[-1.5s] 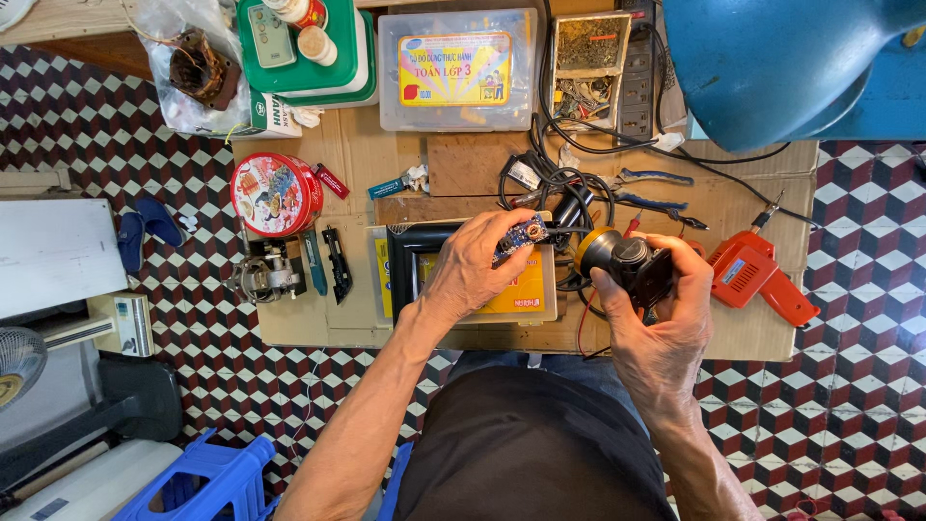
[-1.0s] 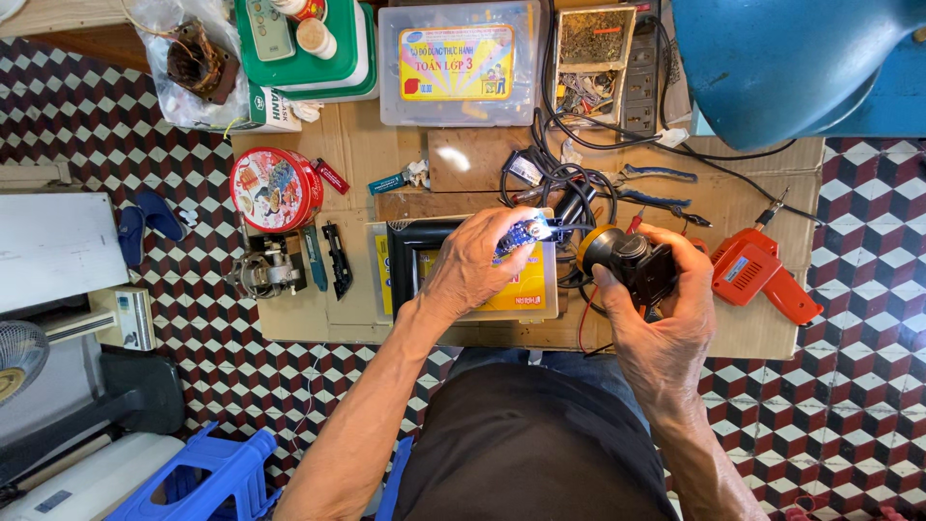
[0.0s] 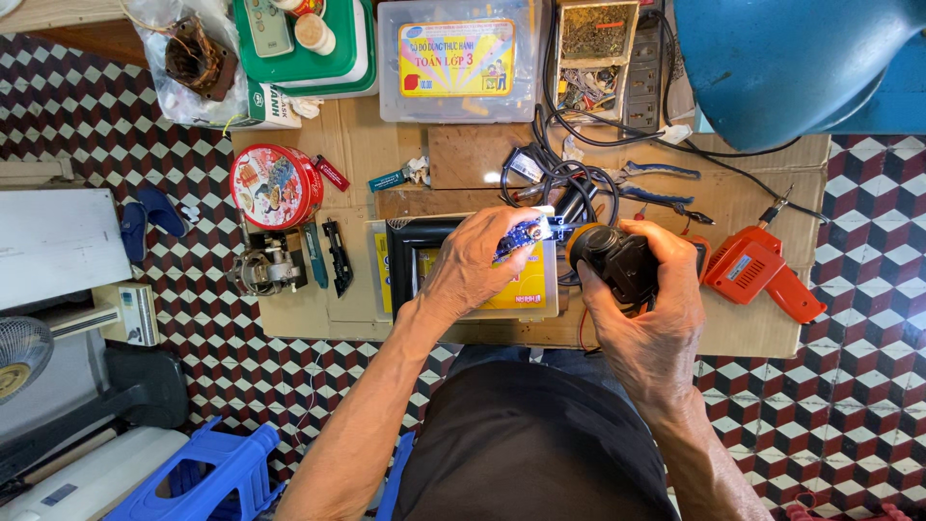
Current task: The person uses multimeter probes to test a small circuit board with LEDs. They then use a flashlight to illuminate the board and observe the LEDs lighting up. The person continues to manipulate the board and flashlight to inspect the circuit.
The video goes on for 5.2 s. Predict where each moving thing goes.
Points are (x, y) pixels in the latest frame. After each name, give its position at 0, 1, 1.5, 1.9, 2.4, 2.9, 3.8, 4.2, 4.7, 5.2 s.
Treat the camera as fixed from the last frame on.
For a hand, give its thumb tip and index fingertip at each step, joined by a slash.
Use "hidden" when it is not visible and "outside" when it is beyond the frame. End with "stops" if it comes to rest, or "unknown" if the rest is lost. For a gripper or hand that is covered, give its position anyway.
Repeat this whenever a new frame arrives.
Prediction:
small blue circuit board: (525, 232) (526, 233) (529, 236) (531, 241) (534, 255) (533, 260) (534, 260) (533, 262) (518, 260) (518, 259)
black flashlight with yellow rim: (616, 259) (621, 255) (622, 256) (621, 266) (600, 289) (599, 302) (602, 305) (603, 300) (600, 293) (595, 297)
left hand: (527, 251)/(533, 212) (528, 253)/(529, 215) (526, 257)/(529, 215) (524, 263)/(526, 231) (519, 273)/(533, 229) (517, 282)/(533, 233) (521, 279)/(528, 253) (537, 286)/(533, 251) (489, 302)/(503, 295) (488, 278)/(501, 274)
right hand: (582, 270)/(631, 227) (585, 264)/(637, 223) (586, 262)/(636, 223) (587, 274)/(638, 234) (574, 306)/(620, 268) (572, 317)/(614, 280) (574, 315)/(618, 283) (573, 312)/(619, 278) (570, 306)/(617, 273) (568, 308)/(611, 272)

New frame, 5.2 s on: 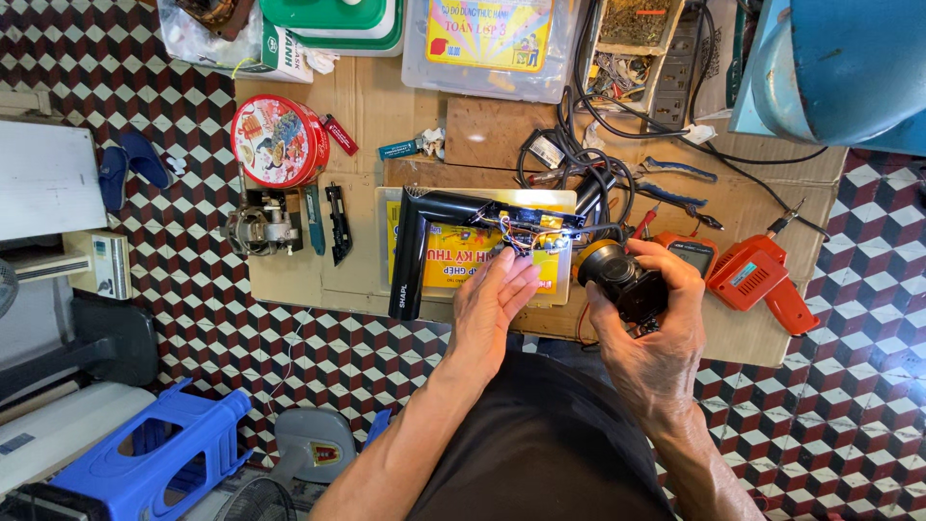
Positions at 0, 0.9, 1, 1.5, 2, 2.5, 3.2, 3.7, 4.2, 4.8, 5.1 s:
black flashlight with yellow rim: (622, 281) (598, 281) (596, 281) (597, 276) (601, 274) (603, 269) (601, 265) (604, 265) (581, 267) (600, 270) (605, 272)
right hand: (591, 290)/(643, 256) (569, 300)/(614, 259) (569, 298)/(615, 257) (569, 293)/(612, 251) (573, 289)/(616, 251) (575, 287)/(618, 244) (574, 283)/(618, 239) (581, 282)/(622, 236) (555, 286)/(590, 233) (576, 287)/(614, 237) (583, 290)/(621, 243)

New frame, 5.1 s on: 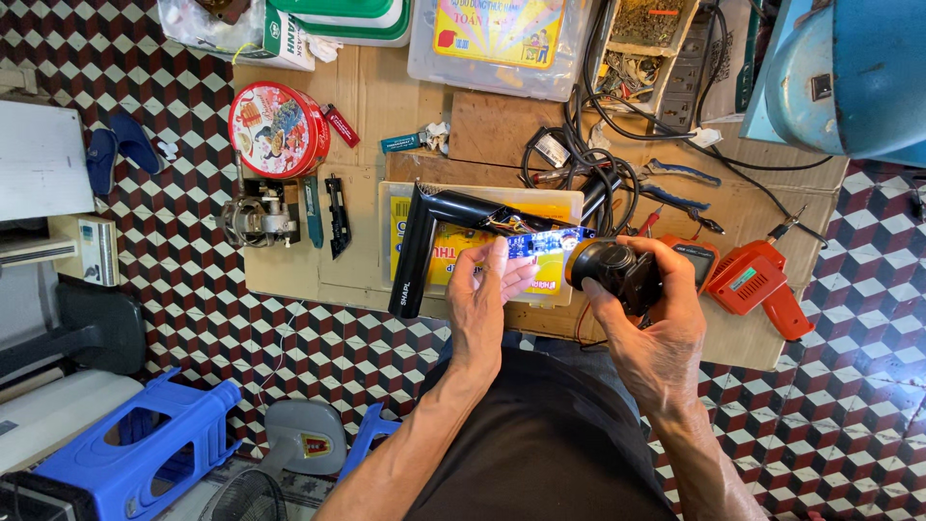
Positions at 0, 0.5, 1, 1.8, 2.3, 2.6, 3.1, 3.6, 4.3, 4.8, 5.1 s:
black flashlight with yellow rim: (615, 272) (614, 277) (583, 282) (590, 275) (584, 273) (566, 279) (572, 270) (592, 262) (586, 273) (581, 272) (580, 269)
left hand: (497, 245)/(505, 249) (497, 238)/(506, 241) (498, 234)/(507, 236) (507, 250)/(510, 237) (506, 248)/(512, 236) (500, 247)/(508, 237) (502, 249)/(510, 236) (513, 249)/(517, 239) stops
right hand: (592, 290)/(632, 244) (584, 293)/(633, 250) (557, 299)/(602, 259) (562, 292)/(611, 250) (559, 290)/(605, 247) (543, 298)/(582, 252) (547, 286)/(592, 242) (569, 274)/(610, 236) (563, 286)/(602, 251) (557, 284)/(598, 249) (557, 282)/(596, 245)

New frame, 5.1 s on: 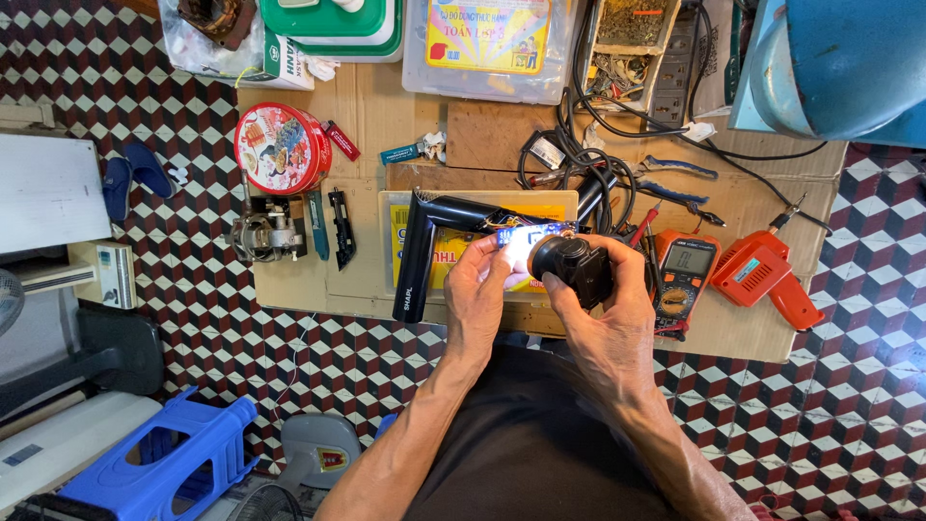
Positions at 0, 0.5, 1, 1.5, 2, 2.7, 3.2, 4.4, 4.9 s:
black flashlight with yellow rim: (572, 269) (570, 265) (573, 268) (577, 269) (576, 269) (580, 272) (598, 270) stops
right hand: (549, 283)/(586, 245) (548, 280)/(586, 242) (551, 280)/(589, 243) (554, 284)/(591, 247) (555, 285)/(590, 247) (557, 285)/(595, 246) (576, 284)/(616, 249) stops

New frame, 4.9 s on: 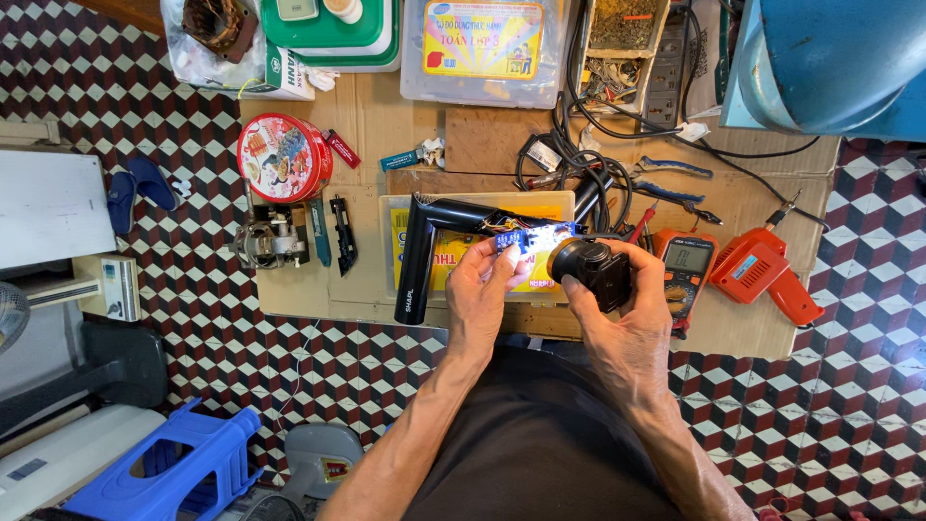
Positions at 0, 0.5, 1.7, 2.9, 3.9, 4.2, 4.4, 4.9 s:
small blue circuit board: (531, 237) (531, 237) (530, 237) (533, 231) (540, 219) (538, 222) (537, 224) (536, 243)
black flashlight with yellow rim: (592, 271) (592, 272) (589, 276) (617, 266) (632, 245) (630, 246) (627, 246) (615, 254)
left hand: (512, 252)/(514, 243) (512, 253)/(513, 245) (512, 253)/(514, 245) (521, 239)/(508, 215) (533, 221)/(531, 206) (532, 225)/(530, 208) (532, 228)/(529, 212) (527, 256)/(508, 244)
right hand: (568, 286)/(608, 249) (569, 286)/(608, 250) (564, 288)/(602, 252) (594, 280)/(639, 248) (619, 255)/(655, 229) (618, 257)/(651, 231) (615, 257)/(648, 233) (603, 267)/(637, 240)

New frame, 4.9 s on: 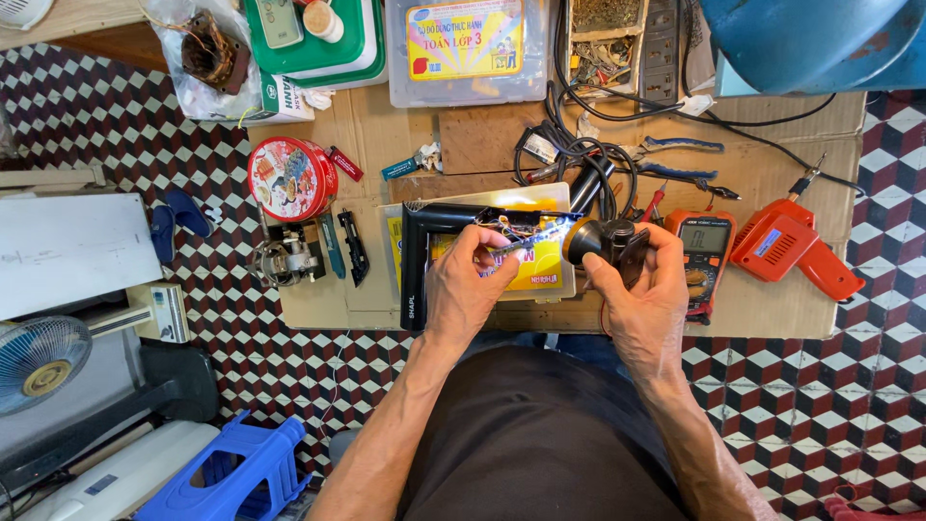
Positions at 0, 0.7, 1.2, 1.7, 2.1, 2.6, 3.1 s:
small blue circuit board: (527, 242) (520, 247) (534, 241) (535, 250) (531, 254) (518, 232) (505, 214)
black flashlight with yellow rim: (606, 246) (603, 250) (614, 248) (618, 253) (614, 256) (602, 250) (583, 242)
left hand: (518, 256)/(499, 246) (511, 260)/(495, 253) (534, 259)/(530, 223) (522, 259)/(526, 234) (521, 260)/(522, 240) (504, 252)/(508, 217) (507, 225)/(508, 181)
right hand: (594, 260)/(629, 230) (591, 268)/(625, 236) (601, 268)/(636, 238) (607, 268)/(642, 238) (610, 271)/(634, 237) (605, 263)/(621, 233) (583, 252)/(592, 220)

